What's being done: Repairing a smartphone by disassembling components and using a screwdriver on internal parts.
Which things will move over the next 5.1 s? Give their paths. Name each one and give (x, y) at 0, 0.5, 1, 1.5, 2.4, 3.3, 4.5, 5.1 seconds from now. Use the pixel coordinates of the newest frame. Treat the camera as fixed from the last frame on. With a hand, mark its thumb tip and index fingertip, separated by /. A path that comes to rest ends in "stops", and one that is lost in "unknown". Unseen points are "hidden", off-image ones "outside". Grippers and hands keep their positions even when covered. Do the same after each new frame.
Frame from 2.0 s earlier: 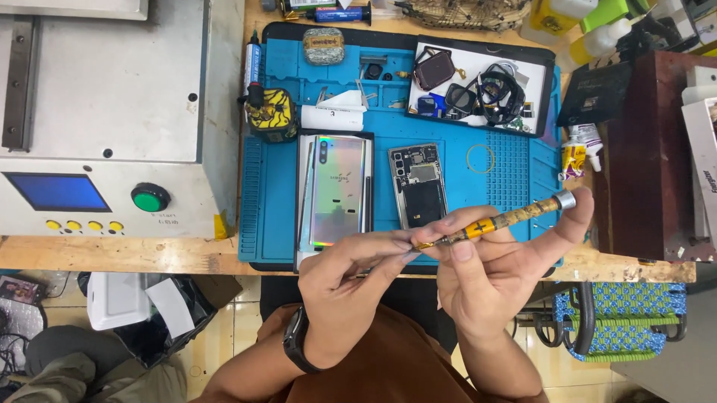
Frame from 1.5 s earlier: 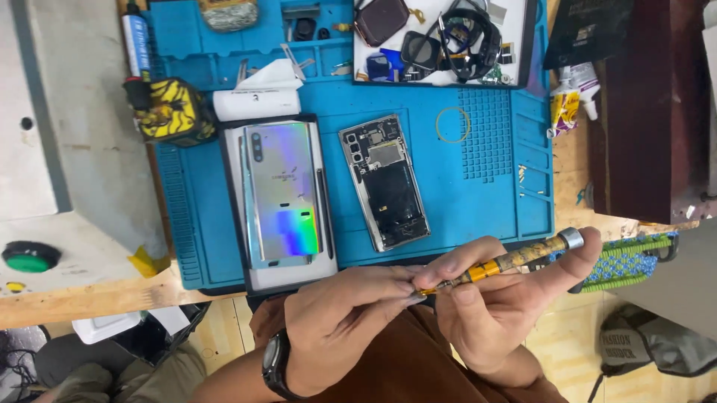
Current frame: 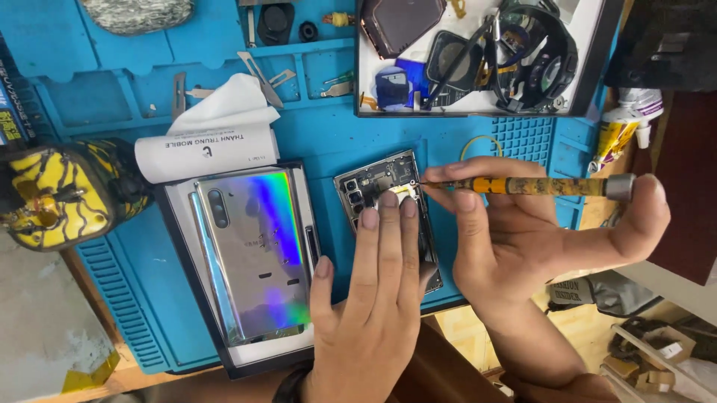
yellow precision screwdriver with silver cap: (524, 186) (520, 185) (513, 197) (482, 219) (460, 198) (492, 197) (477, 229) (454, 189)
left hand: (431, 260)/(409, 199) (428, 252)/(409, 199) (429, 252)/(408, 200) (431, 259)/(408, 201) (432, 261)/(405, 198) (428, 255)/(402, 196) (421, 253)/(402, 194) (416, 252)/(397, 195)
right hand: (466, 185)/(479, 178) (463, 183)/(472, 177) (453, 185)/(461, 174) (460, 219)/(455, 186) (464, 210)/(470, 204) (487, 175)/(577, 171) (435, 187)/(460, 186) (447, 172)/(479, 207)

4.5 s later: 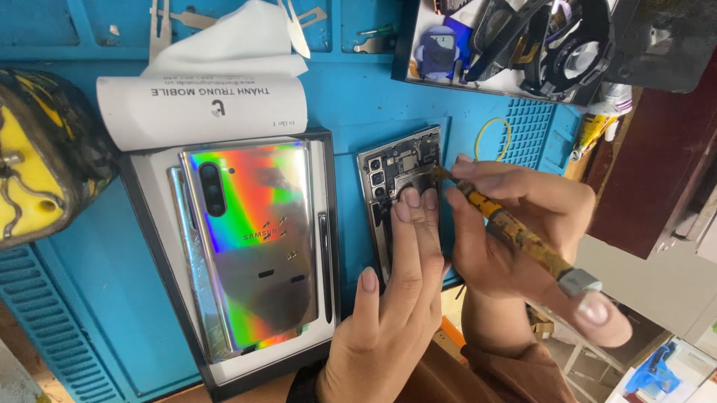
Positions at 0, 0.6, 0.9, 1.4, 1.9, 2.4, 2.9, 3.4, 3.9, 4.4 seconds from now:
yellow precision screwdriver with silver cap: (511, 229) (534, 193) (539, 179) (539, 194) (524, 214) (554, 203) (566, 200) (564, 176) (547, 208) (533, 211)
left hand: (448, 254)/(430, 190) (444, 253)/(427, 191) (439, 258)/(426, 190) (436, 261)/(427, 190) (430, 267)/(426, 190) (446, 262)/(437, 194) (463, 254)/(438, 187) (461, 245)/(441, 175) (459, 239)/(445, 168) (459, 238)/(445, 170)
right hand: (461, 182)/(494, 184) (490, 169)/(639, 227) (495, 171)/(628, 192) (461, 167)/(640, 233) (468, 187)/(500, 179) (511, 212)/(687, 253) (484, 183)/(703, 239) (509, 159)/(701, 188) (488, 178)/(671, 271) (464, 191)/(537, 158)

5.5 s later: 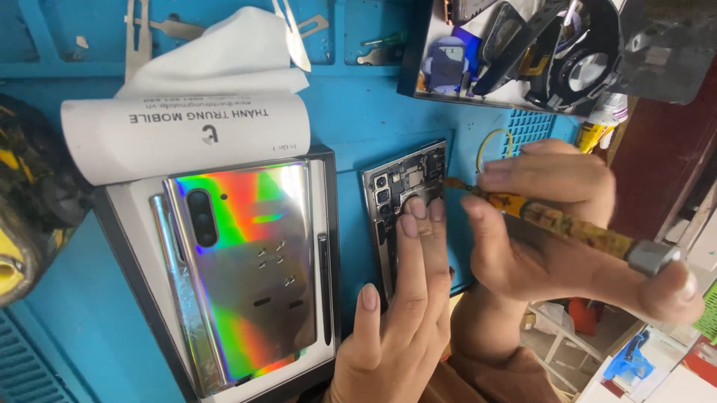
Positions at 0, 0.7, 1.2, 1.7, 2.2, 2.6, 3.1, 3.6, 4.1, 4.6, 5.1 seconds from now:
yellow precision screwdriver with silver cap: (555, 222) (559, 221) (557, 223) (651, 216) (639, 221) (586, 290) outside outside outside outside (626, 379)
left hand: (448, 273)/(438, 199) (449, 273)/(440, 202) (457, 274)/(443, 201) (481, 274)/(446, 200) (490, 294)/(449, 224) outside outside outside outside outside outside
right hand: (472, 198)/(497, 181) (527, 202)/(682, 266) (503, 210)/(683, 272) (675, 229)/outside (631, 219)/outside (548, 277)/(689, 267) unknown

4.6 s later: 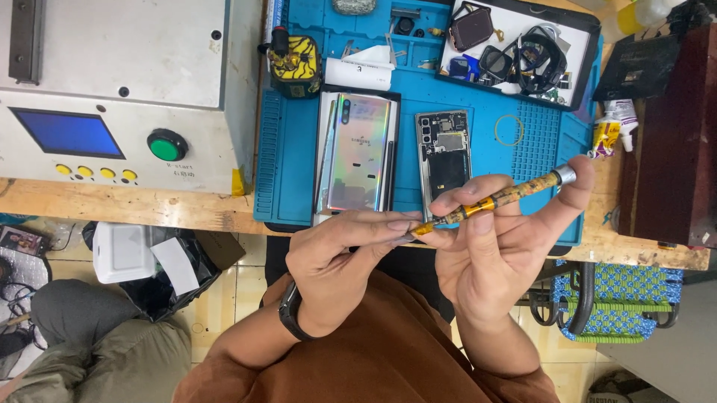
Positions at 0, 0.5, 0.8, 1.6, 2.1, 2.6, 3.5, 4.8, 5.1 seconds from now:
yellow precision screwdriver with silver cap: (493, 203) (538, 165) (474, 114) (457, 110) (439, 123) (452, 143) (445, 140) hidden hidden
left hand: (402, 235)/(400, 231) (418, 216)/(416, 207) (430, 205)/(438, 202) (434, 185)/(431, 186) (426, 180)/(424, 187) (416, 184)/(416, 194) (415, 189)/(414, 200) unknown
right hand: (479, 212)/(579, 166) (530, 168)/(622, 125) (457, 128)/(499, 100) (450, 125)/(479, 94) (436, 139)/(443, 96) (432, 151)/(448, 131) (453, 158)/(453, 117) (504, 135)/(527, 121) (493, 134)/(512, 120)

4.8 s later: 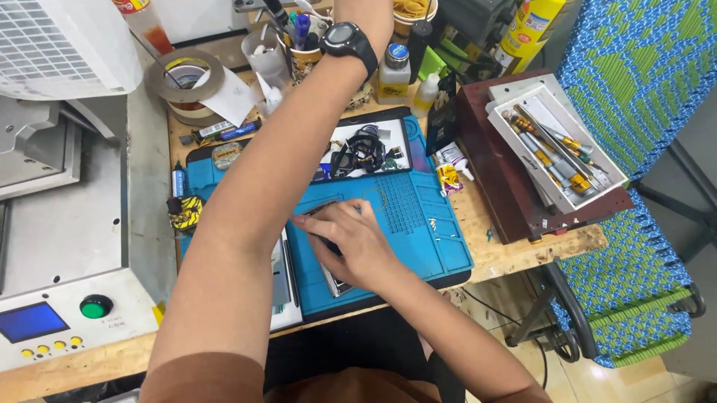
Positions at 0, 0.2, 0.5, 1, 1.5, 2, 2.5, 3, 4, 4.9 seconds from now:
yellow precision screwdriver with silver cap: hidden hidden hidden (287, 263) (293, 261) (295, 239) (357, 294) (373, 294) (357, 239) (331, 197)
left hand: outside/(294, 12) (296, 42)/(289, 52) (213, 23)/(198, 44) outside outside outside (315, 345)/(303, 342) (331, 330)/(322, 329) (320, 285)/(298, 262) (325, 245)/(322, 230)
right hand: (313, 230)/(296, 223) (306, 232)/(289, 225) (299, 239)/(288, 224) (290, 265)/(277, 246) (288, 264)/(274, 243) (296, 250)/(286, 223) (347, 313)/(384, 249) (363, 310)/(400, 259) (348, 250)/(387, 204) (331, 207)/(331, 185)

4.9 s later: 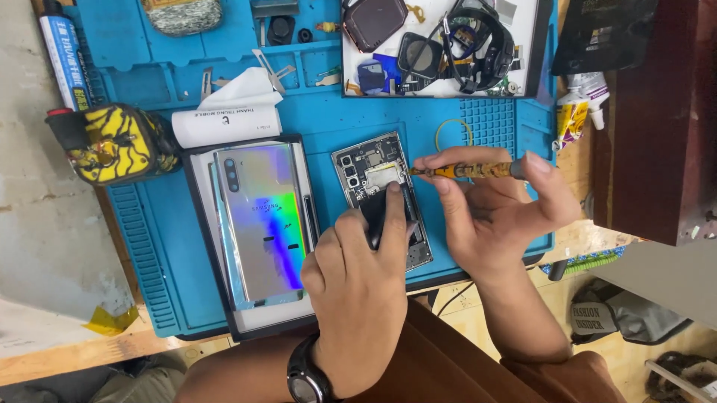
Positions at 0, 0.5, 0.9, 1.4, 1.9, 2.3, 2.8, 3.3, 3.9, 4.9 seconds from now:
yellow precision screwdriver with silver cap: (470, 170) (454, 173) (445, 172) (439, 172) (426, 170) (429, 171) (425, 170) (428, 173) (420, 168) (428, 170)
left hand: (397, 220)/(392, 191) (414, 223)/(388, 184) (406, 218)/(388, 185) (398, 215)/(387, 176) (391, 220)/(384, 176) (391, 217)/(382, 176) (395, 213)/(382, 176) (392, 216)/(384, 179) stops
right hand: (444, 174)/(510, 167) (434, 178)/(497, 169) (436, 176)/(483, 177) (410, 177)/(469, 168) (436, 186)/(472, 169) (419, 173)/(466, 166) (431, 173)/(456, 167) (416, 176)/(463, 169) (426, 168)/(451, 160) (411, 159)/(464, 154)

